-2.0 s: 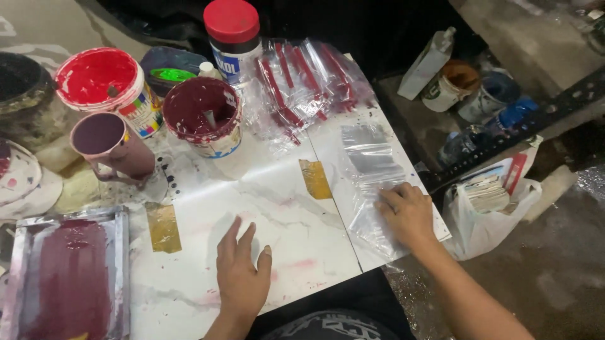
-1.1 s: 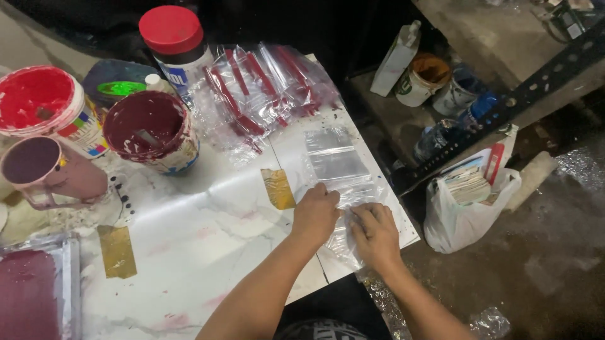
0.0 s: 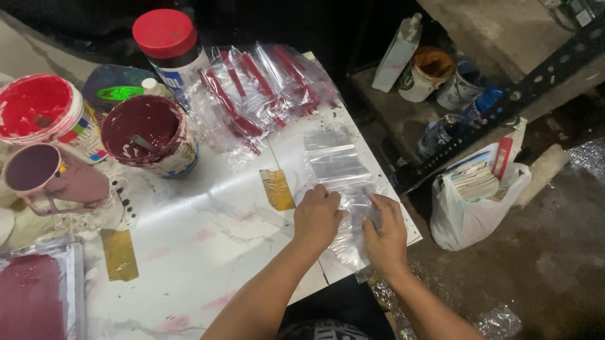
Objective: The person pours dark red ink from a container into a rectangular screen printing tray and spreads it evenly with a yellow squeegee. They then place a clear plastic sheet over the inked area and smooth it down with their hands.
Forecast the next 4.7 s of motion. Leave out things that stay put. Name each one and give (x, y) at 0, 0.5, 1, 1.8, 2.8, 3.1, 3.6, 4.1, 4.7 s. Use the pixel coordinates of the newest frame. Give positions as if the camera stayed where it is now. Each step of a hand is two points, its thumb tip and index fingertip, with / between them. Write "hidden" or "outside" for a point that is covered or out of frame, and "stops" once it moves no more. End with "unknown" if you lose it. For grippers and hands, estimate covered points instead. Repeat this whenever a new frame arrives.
clear plastic sheet: (353, 229) (354, 230) (357, 228) (353, 225) (343, 224) (339, 222) (338, 217) (291, 225) (250, 244)
left hand: (340, 211)/(335, 208) (343, 209)/(335, 208) (371, 249)/(348, 216) (334, 207)/(342, 197) (325, 208)/(331, 199) (334, 238)/(316, 196) (321, 157)/(324, 167) (251, 195)/(242, 166) (143, 264)/(126, 255)
right hand: (364, 219)/(367, 196) (366, 219)/(373, 197) (369, 216)/(368, 199) (372, 198)/(368, 184) (389, 193)/(344, 187) (349, 187)/(348, 171) (337, 214)/(333, 200) (323, 256)/(320, 250) (299, 239)/(299, 231)

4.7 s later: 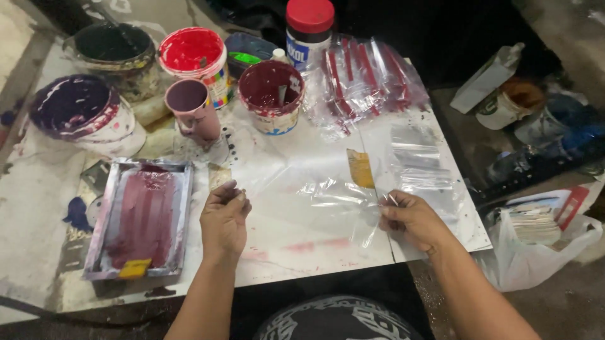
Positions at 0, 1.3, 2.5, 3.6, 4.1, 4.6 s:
clear plastic sheet: (326, 208) (299, 213) (301, 220) stops
left hand: (244, 195)/(234, 184) (229, 236)/(229, 224) (222, 234)/(219, 222) (223, 236)/(213, 221) (256, 245)/(243, 226) (258, 243)/(233, 229)
right hand: (378, 212)/(377, 206) (369, 216)/(365, 201) (372, 215)/(371, 204) (373, 211)/(384, 201) (360, 228)/(361, 204) (358, 229)/(362, 207)

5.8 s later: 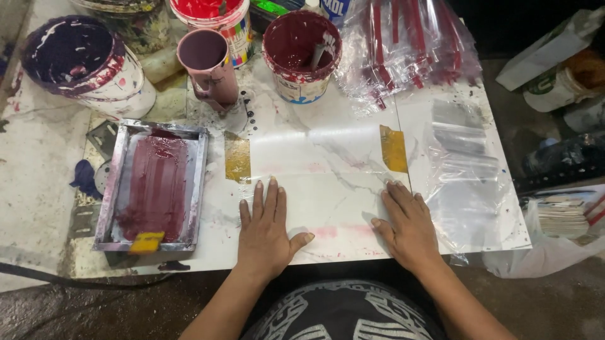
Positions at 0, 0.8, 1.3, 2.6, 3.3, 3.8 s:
right hand: (373, 219)/(383, 194) (368, 209)/(380, 180) (368, 209)/(381, 181) (369, 208)/(384, 183) (385, 208)/(399, 180) (399, 211)/(413, 180)

